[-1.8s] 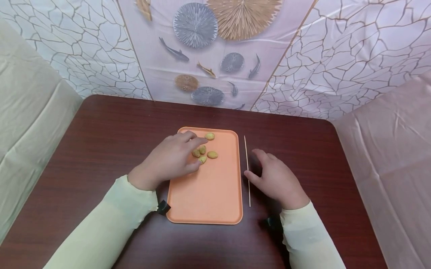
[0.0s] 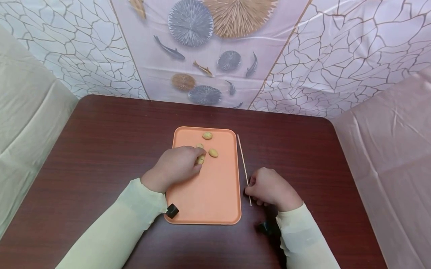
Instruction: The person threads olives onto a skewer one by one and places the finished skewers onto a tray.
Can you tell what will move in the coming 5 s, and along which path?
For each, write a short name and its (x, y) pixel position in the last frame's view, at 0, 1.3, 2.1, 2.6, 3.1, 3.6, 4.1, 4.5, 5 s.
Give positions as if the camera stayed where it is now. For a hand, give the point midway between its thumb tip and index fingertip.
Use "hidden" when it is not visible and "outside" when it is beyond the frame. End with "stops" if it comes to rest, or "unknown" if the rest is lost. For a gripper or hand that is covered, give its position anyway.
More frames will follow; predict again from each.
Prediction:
wooden skewer: (244, 170) (239, 145) (221, 148) (226, 150) (228, 150) (229, 151) stops
green olive: (201, 160) (202, 142) (190, 132) (187, 131) (187, 132) (188, 132) (190, 136) (191, 137) (194, 140)
left hand: (205, 160) (209, 143) (196, 131) (192, 130) (192, 131) (193, 132) (196, 136) (197, 139) (198, 141)
right hand: (255, 192) (253, 169) (244, 165) (253, 160) (255, 160) (254, 160) (253, 161) stops

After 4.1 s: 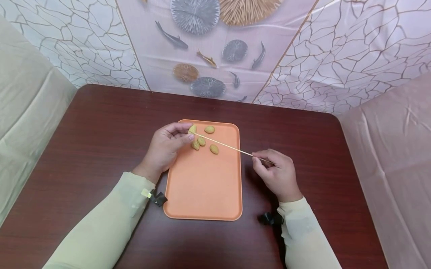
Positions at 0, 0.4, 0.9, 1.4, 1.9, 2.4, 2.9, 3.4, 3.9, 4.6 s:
wooden skewer: (232, 148) (231, 149) (230, 150) (228, 150) (227, 152) (220, 152) (217, 153) (211, 155) (208, 157) (210, 150)
green olive: (193, 130) (194, 132) (196, 135) (200, 137) (203, 140) (209, 144) (215, 150) (221, 155) (225, 159) (225, 158)
left hand: (198, 131) (199, 134) (201, 136) (205, 140) (209, 143) (215, 147) (220, 152) (225, 158) (229, 163) (229, 159)
right hand: (257, 157) (256, 158) (254, 158) (252, 160) (250, 160) (245, 162) (243, 164) (239, 165) (236, 166) (234, 165)

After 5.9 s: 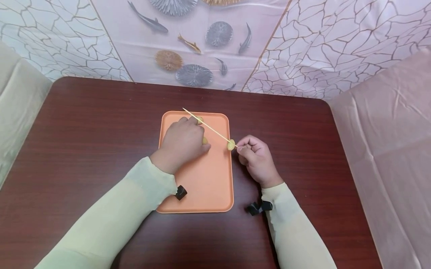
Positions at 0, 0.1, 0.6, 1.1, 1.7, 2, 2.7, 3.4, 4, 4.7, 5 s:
green olive: (205, 140) (205, 140) (203, 141) (201, 130) (187, 121) (181, 118) (173, 114) (173, 112) (174, 113) (179, 118) (183, 121)
left hand: (205, 145) (204, 145) (203, 145) (209, 131) (193, 121) (187, 115) (178, 111) (177, 112) (178, 113) (182, 119) (189, 121)

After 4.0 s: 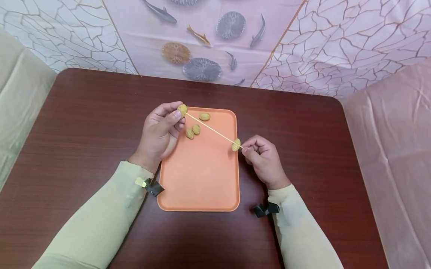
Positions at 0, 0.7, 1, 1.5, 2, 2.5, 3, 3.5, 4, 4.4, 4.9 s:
wooden skewer: (217, 132) (218, 133) (218, 134) (218, 135) (216, 135) (215, 136) (212, 138) (211, 139) (213, 137) (218, 131) (220, 129)
green olive: (182, 110) (187, 114) (191, 118) (199, 122) (207, 127) (216, 135) (222, 142) (225, 145) (222, 143) (226, 139) (227, 138)
left hand: (186, 109) (190, 115) (196, 118) (200, 124) (208, 129) (217, 137) (226, 144) (229, 147) (227, 143) (218, 139) (193, 133)

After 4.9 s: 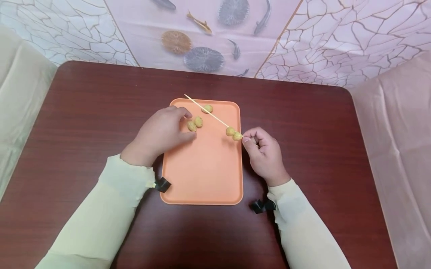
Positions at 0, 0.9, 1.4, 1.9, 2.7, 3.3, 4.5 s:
green olive: (237, 136) (244, 135) (247, 135) (247, 138) stops
green olive: (230, 132) (236, 130) (238, 130) (239, 134) stops
green olive: (191, 126) (190, 117) (185, 107) (182, 104) (179, 103) (182, 105) (186, 111)
left hand: (195, 127) (197, 118) (194, 108) (188, 103) (183, 102) (189, 105) (194, 112)
right hand: (247, 139) (253, 137) (256, 138) stops

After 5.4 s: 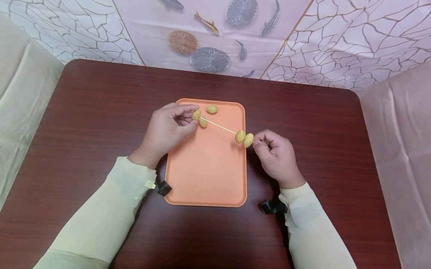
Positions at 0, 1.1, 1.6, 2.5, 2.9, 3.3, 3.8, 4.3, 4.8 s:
green olive: (196, 115) (204, 119) (208, 122) (216, 128) (219, 130) (223, 133) (225, 136) (226, 135) (234, 127)
left hand: (201, 116) (209, 121) (214, 123) (221, 129) (225, 132) (228, 135) (230, 138) (231, 137) (215, 125)

